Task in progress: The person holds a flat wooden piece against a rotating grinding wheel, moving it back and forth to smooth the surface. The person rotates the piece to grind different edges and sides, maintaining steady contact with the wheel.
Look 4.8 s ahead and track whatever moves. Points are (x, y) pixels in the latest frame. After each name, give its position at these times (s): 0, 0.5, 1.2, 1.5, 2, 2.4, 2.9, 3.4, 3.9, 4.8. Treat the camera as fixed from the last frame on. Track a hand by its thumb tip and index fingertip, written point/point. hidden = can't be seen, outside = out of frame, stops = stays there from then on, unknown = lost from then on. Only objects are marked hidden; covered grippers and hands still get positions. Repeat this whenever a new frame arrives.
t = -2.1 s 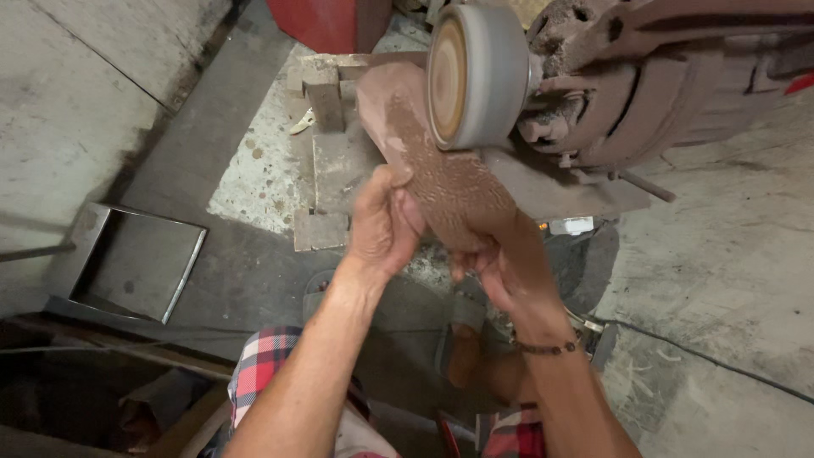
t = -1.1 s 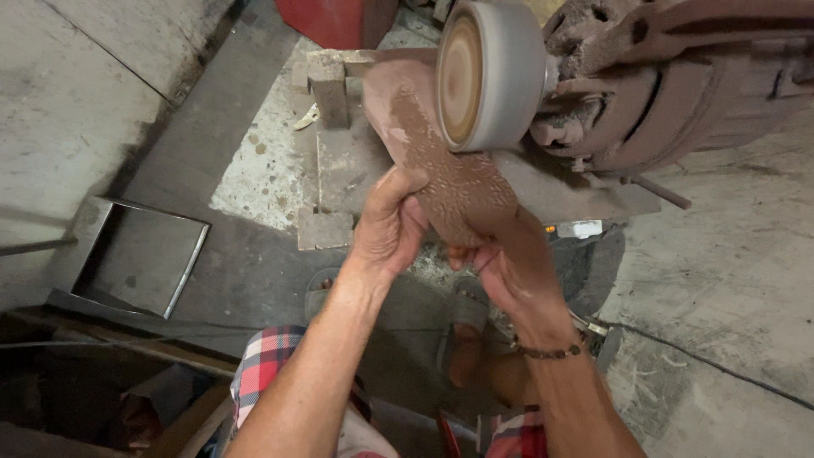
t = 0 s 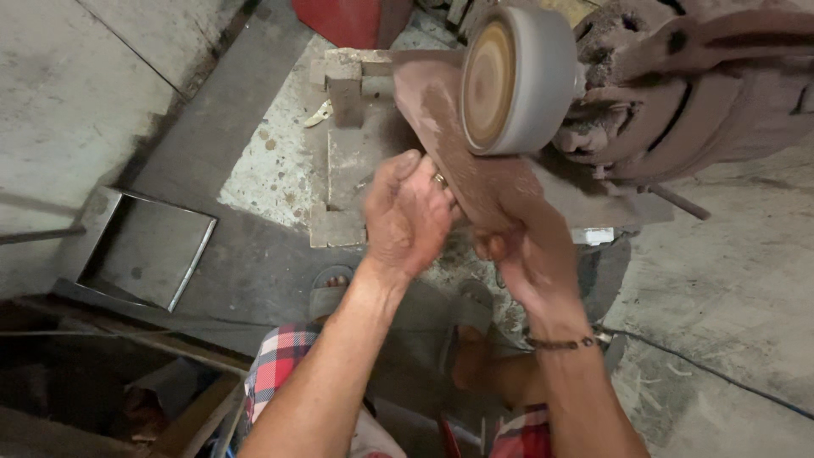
flat brown sole-shaped piece: (460, 145) (460, 142) (474, 168) (482, 182) (488, 210) (462, 157) (456, 147) (463, 166) (470, 186) (474, 226)
left hand: (415, 150)/(464, 141) (410, 142)/(464, 122) (420, 144)/(471, 125) (424, 151)/(468, 139) (424, 147)/(462, 131) (415, 145)/(457, 125) (405, 133)/(458, 112) (403, 141)/(454, 119) (397, 152)/(435, 135) (420, 147)/(438, 138)
right hand: (505, 187)/(497, 207) (499, 193)/(494, 213) (515, 223)/(505, 244) (528, 246)/(502, 278) (528, 298)/(516, 288) (496, 198)/(479, 212) (493, 207)/(471, 206) (506, 229)/(484, 246) (508, 261)/(494, 286) (515, 329)/(513, 330)

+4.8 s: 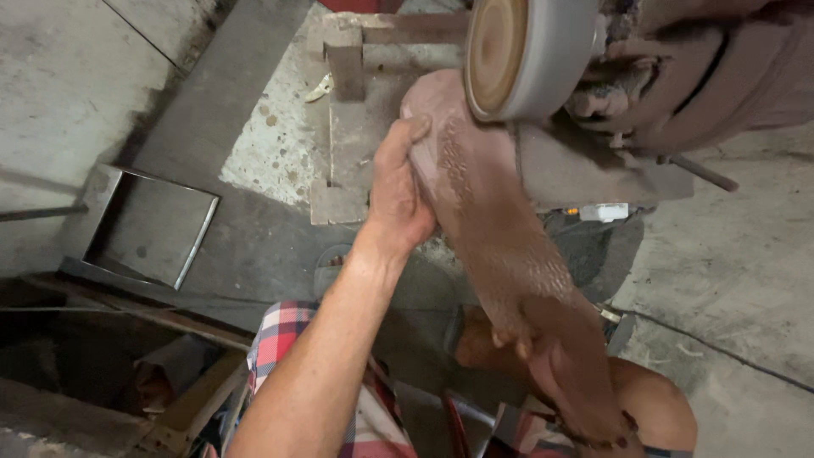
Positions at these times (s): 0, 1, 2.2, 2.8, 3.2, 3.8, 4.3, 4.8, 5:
flat brown sole-shaped piece: (483, 207) (468, 114) (509, 199) (465, 112) (469, 129) (484, 175) (462, 155) (470, 172) (474, 211)
left hand: (427, 122)/(446, 111) (420, 106)/(484, 97) (424, 112)/(469, 105) (417, 111)/(474, 98) (414, 113)/(470, 94) (407, 115)/(452, 97) (411, 119)/(437, 114) (405, 116)/(455, 103) (401, 114)/(436, 101)
right hand: (525, 315)/(524, 316) (513, 166)/(499, 172) (550, 291)/(541, 292) (497, 179)/(486, 180) (508, 201)/(494, 206) (525, 259)/(517, 263) (502, 237)/(505, 244) (514, 261)/(523, 294) (510, 314)/(521, 351)

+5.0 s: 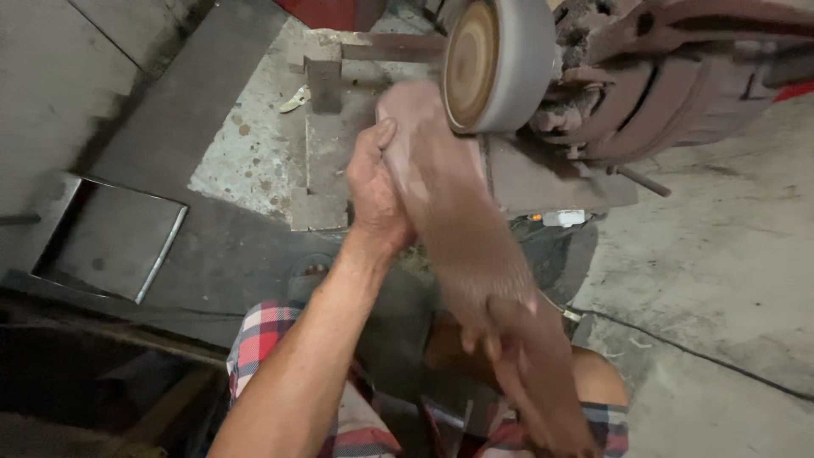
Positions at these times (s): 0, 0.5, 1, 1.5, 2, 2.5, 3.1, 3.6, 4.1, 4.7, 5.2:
flat brown sole-shaped piece: (455, 210) (439, 181) (425, 213) (438, 156) (447, 182) (456, 250) (440, 248) (442, 222) (436, 221) (407, 258) (381, 192)
left hand: (387, 122)/(419, 111) (375, 117)/(403, 101) (333, 120)/(364, 105) (381, 107)/(428, 97) (374, 113)/(424, 100) (398, 124)/(416, 137) (431, 167)/(437, 165) (434, 141)/(420, 101) (414, 153)/(417, 120) (420, 185)/(439, 165) (442, 216)/(467, 216)
right hand: (489, 303)/(500, 337) (476, 264)/(474, 261) (460, 276)/(466, 289) (495, 214)/(488, 221) (496, 241)/(478, 254) (479, 359)/(470, 381) (488, 223)/(479, 218) (468, 179)/(463, 148) (459, 169)/(446, 153) (490, 227)/(485, 207) (478, 172)/(474, 165)

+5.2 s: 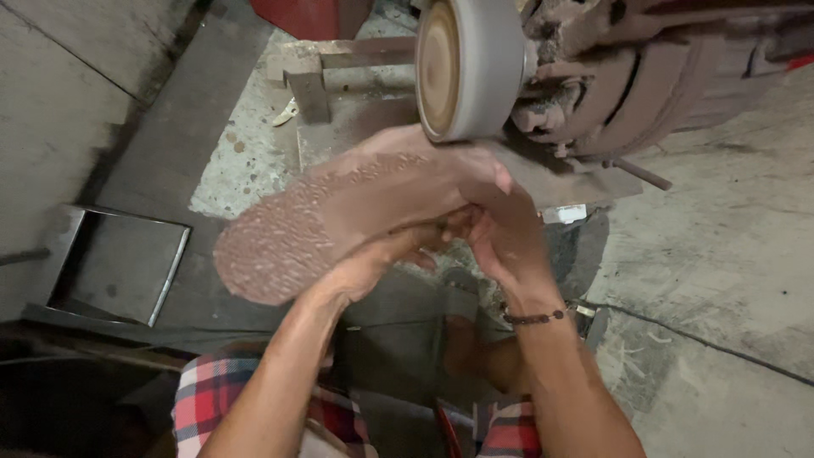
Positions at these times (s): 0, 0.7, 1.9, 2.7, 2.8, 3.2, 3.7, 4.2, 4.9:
flat brown sole-shaped piece: (362, 206) (337, 157) (379, 160) (330, 155) (323, 156) (332, 157) (333, 156) (336, 151) (343, 150)
left hand: (427, 226)/(455, 223) (372, 172)/(384, 163) (403, 174)/(424, 164) (358, 160)/(369, 150) (353, 162)/(368, 152) (362, 160)/(378, 149) (364, 154)/(381, 145) (371, 149)/(387, 141) (368, 149)/(380, 145)
right hand: (460, 177)/(458, 170) (438, 180)/(430, 170) (465, 210)/(463, 185) (416, 181)/(422, 156) (417, 180)/(420, 152) (417, 169)/(416, 149) (428, 162)/(415, 154) (433, 170)/(435, 177) (439, 157)/(433, 176)

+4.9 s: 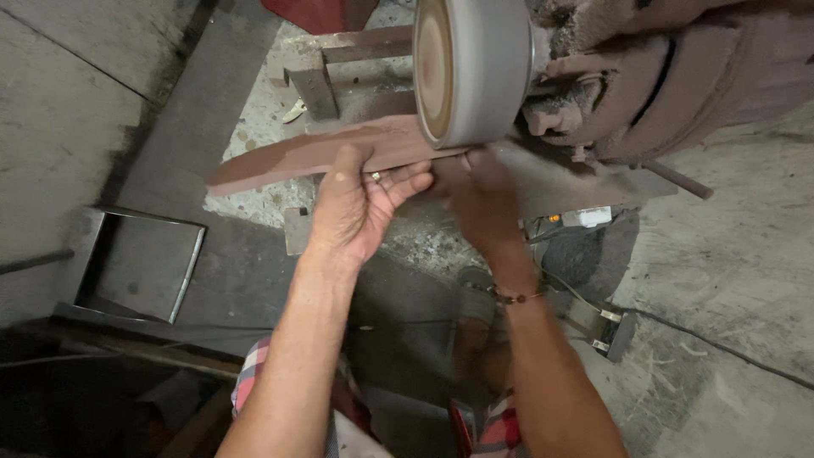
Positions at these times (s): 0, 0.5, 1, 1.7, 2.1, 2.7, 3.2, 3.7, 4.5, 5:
flat brown sole-shaped piece: (348, 148) (348, 154) (374, 164) (357, 153) (351, 152) (362, 152) (379, 154) (370, 141) (369, 141) (389, 164)
left hand: (374, 146)/(388, 142) (351, 156)/(378, 155) (365, 158)/(389, 157) (365, 147)/(391, 146) (363, 148)/(390, 148) (368, 147)/(397, 141) (387, 167)/(412, 173) (377, 146)/(388, 149) (385, 135)/(391, 151) (386, 151)/(400, 157)
right hand: (451, 152)/(445, 173) (436, 171)/(442, 157) (426, 191)/(443, 149) (429, 159)/(422, 191) (425, 160)/(423, 207) (458, 169)/(428, 176) (499, 231)/(469, 168) (450, 176)/(433, 195) (439, 191)/(433, 212) (472, 226)/(447, 241)

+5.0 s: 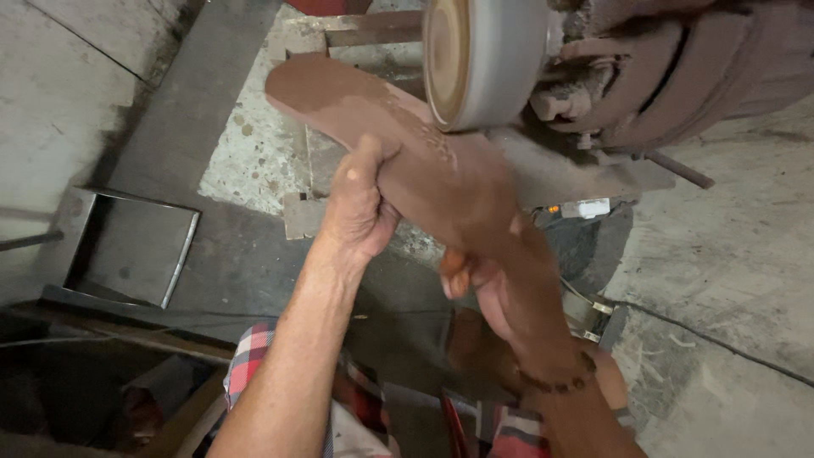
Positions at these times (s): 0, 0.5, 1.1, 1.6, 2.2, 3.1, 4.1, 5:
flat brown sole-shaped piece: (397, 149) (386, 110) (380, 107) (392, 137) (404, 105) (413, 124) (405, 109) (425, 141)
left hand: (394, 136)/(407, 143) (375, 122)/(394, 122) (337, 117)/(393, 117) (353, 127)/(361, 162) (368, 124)/(418, 122) (367, 129)/(431, 124) (357, 122)/(427, 112) (371, 130)/(423, 131)
right hand: (479, 214)/(453, 229) (465, 158)/(449, 167) (455, 152)/(438, 160) (473, 193)/(457, 193) (466, 158)/(455, 158) (482, 184)/(468, 187) (466, 160)/(451, 157) (492, 212)/(474, 209)

